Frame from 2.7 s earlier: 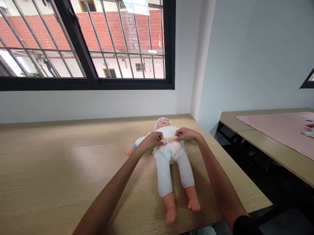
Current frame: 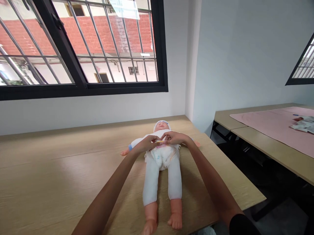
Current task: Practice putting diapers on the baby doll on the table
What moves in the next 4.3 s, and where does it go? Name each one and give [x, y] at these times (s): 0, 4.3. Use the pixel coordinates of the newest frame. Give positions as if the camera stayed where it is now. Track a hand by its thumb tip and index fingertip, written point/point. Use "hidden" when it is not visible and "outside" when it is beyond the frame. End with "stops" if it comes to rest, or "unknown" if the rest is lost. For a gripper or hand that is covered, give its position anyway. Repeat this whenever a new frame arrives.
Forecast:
left hand: [164, 144]/[160, 147] [146, 145]/[146, 146]

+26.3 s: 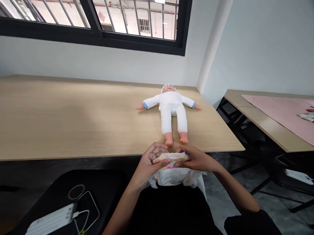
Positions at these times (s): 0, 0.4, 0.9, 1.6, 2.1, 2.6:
white printed diaper: [173, 170] [172, 171] [173, 170] [175, 157] [196, 154] [252, 99]
left hand: [171, 160]/[165, 151] [169, 158]/[162, 148] [165, 159]/[159, 148] [165, 134]/[171, 135] [161, 127]/[173, 131] [162, 116]/[180, 120]
right hand: [176, 167]/[176, 159] [175, 166]/[170, 165] [180, 167]/[177, 166] [187, 160]/[181, 156] [214, 146]/[211, 142] [266, 91]/[269, 95]

